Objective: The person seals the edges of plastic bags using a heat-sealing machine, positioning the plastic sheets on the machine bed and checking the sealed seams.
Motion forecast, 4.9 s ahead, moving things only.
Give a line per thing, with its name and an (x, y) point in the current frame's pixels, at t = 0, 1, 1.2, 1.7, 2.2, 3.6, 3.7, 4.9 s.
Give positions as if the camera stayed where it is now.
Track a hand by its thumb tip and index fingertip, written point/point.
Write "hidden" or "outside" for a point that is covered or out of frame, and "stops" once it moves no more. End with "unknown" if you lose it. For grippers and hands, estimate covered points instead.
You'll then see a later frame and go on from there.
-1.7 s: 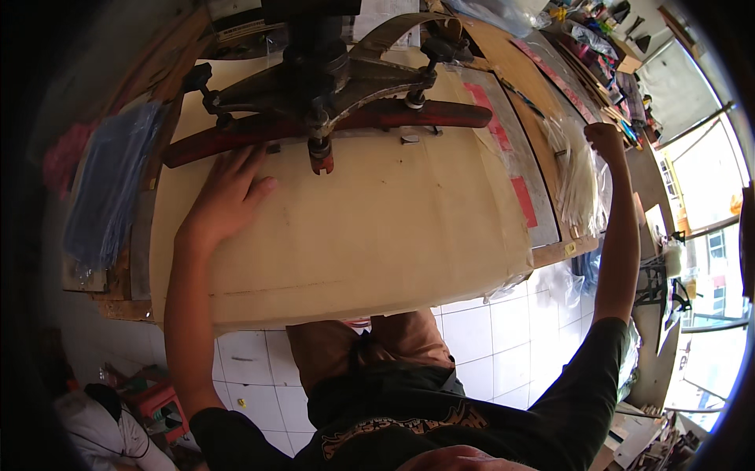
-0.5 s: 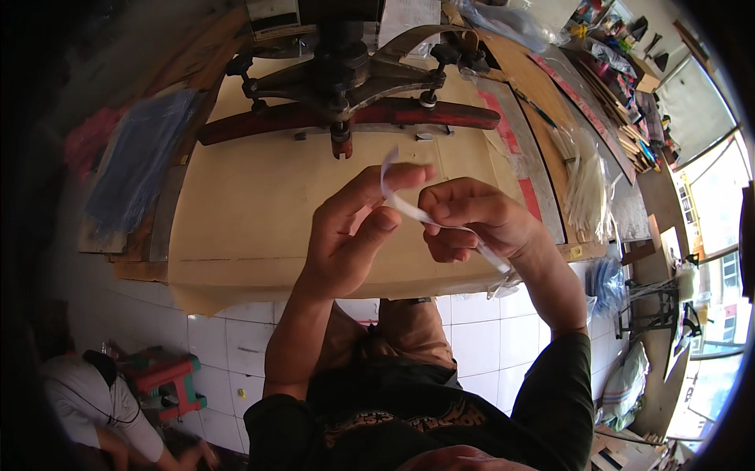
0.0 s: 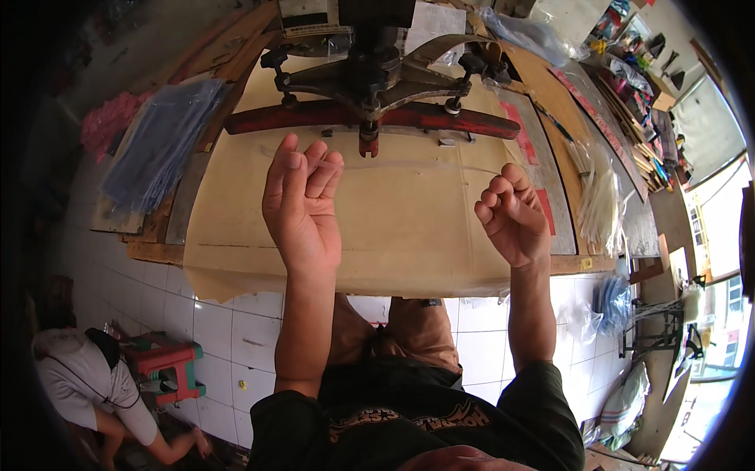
translucent plastic handle strip: (413, 165) (402, 156) (434, 144) (444, 142) (390, 194) (395, 175) (393, 181) (397, 176)
left hand: (285, 164)/(292, 137) (403, 161)/(382, 108) (421, 185)/(417, 152) (325, 195)/(333, 182) (330, 147)/(333, 131) (343, 159)/(349, 148) (341, 166)/(348, 150) (339, 177)/(348, 153)
right hand: (514, 193)/(504, 167) (413, 151)/(407, 137) (459, 99)/(452, 94) (592, 98)/(576, 94) (458, 149)/(453, 151) (425, 155)/(427, 143) (421, 160)/(426, 143) (425, 162)/(428, 142)

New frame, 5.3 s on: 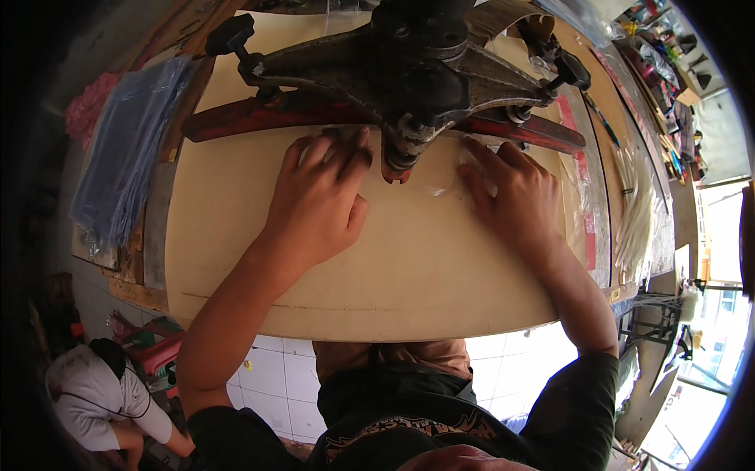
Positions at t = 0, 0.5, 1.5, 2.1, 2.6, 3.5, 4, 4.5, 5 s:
translucent plastic handle strip: (432, 193) (433, 192) (436, 183) (440, 181) stops

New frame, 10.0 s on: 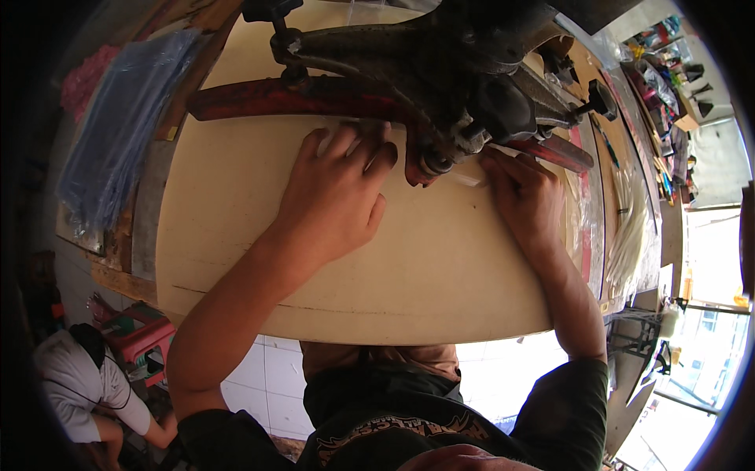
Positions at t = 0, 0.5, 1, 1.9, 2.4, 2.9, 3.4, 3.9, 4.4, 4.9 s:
left hand: (370, 188)/(385, 150) (377, 188)/(386, 154) (381, 186)/(385, 153) (381, 184)/(384, 157) (382, 184)/(385, 155) (350, 240)/(363, 188) (226, 252)/(222, 229) (231, 253)/(224, 230) stops
right hand: (489, 163)/(490, 149) (491, 164)/(489, 150) (492, 164)/(491, 153) (494, 164)/(492, 150) (492, 164)/(491, 150) (506, 206)/(502, 184) (557, 266)/(551, 272) (565, 277)/(558, 284) stops

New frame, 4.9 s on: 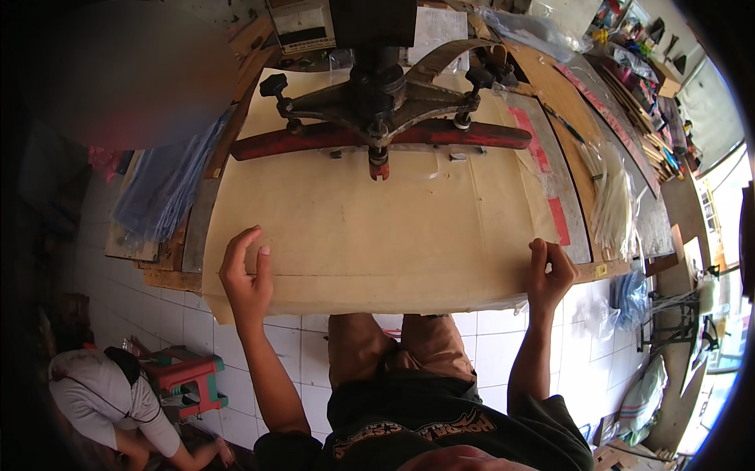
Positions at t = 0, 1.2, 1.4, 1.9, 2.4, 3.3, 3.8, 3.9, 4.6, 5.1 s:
right hand: (538, 238)/(536, 247) (540, 237)/(537, 246) (541, 237)/(537, 248) (542, 238)/(537, 248) (541, 237)/(537, 249) (541, 236)/(537, 247) (542, 237)/(538, 247) (542, 237)/(537, 248) (463, 191)/(462, 170) (448, 155)/(444, 141)

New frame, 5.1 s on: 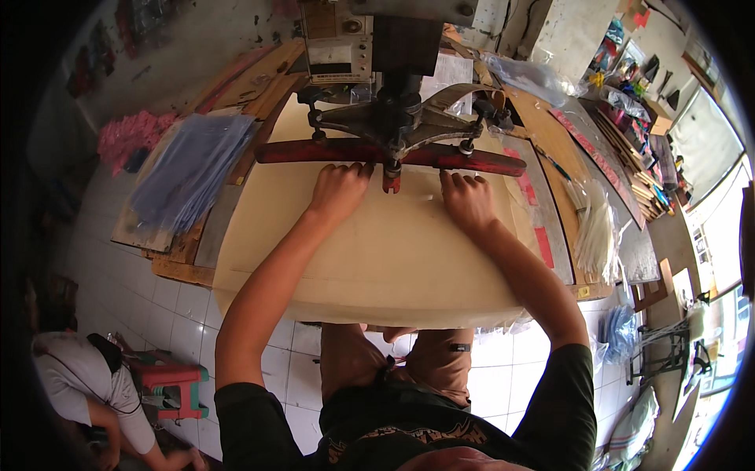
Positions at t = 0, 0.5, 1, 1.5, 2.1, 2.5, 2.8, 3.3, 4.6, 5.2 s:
translucent plastic handle strip: (416, 197) (414, 191) (409, 281) (544, 15) (438, 168) (428, 206) (434, 225) (436, 251) (438, 271) (424, 291)
clear plastic bag with handle: (413, 130) (410, 136) (415, 218) (445, 260) (426, 303) (429, 294) (423, 289) (431, 297) (448, 305) (445, 310)
left hand: (362, 178)/(364, 167) (364, 178)/(358, 179) (362, 246)/(368, 242) (364, 116)/(358, 116) (375, 241)/(380, 212) (367, 233)/(368, 204) (351, 232)/(357, 199) (363, 302)/(333, 261) (341, 314)/(348, 286) (340, 308)/(340, 297)
right hand: (449, 187)/(446, 175) (447, 187)/(445, 181) (475, 252)/(473, 247) (597, 151)/(590, 142) (481, 231)/(480, 222) (501, 296)/(496, 236) (493, 269)/(489, 248) (526, 269)/(525, 255) (524, 318)/(513, 297) (517, 297)/(518, 294)

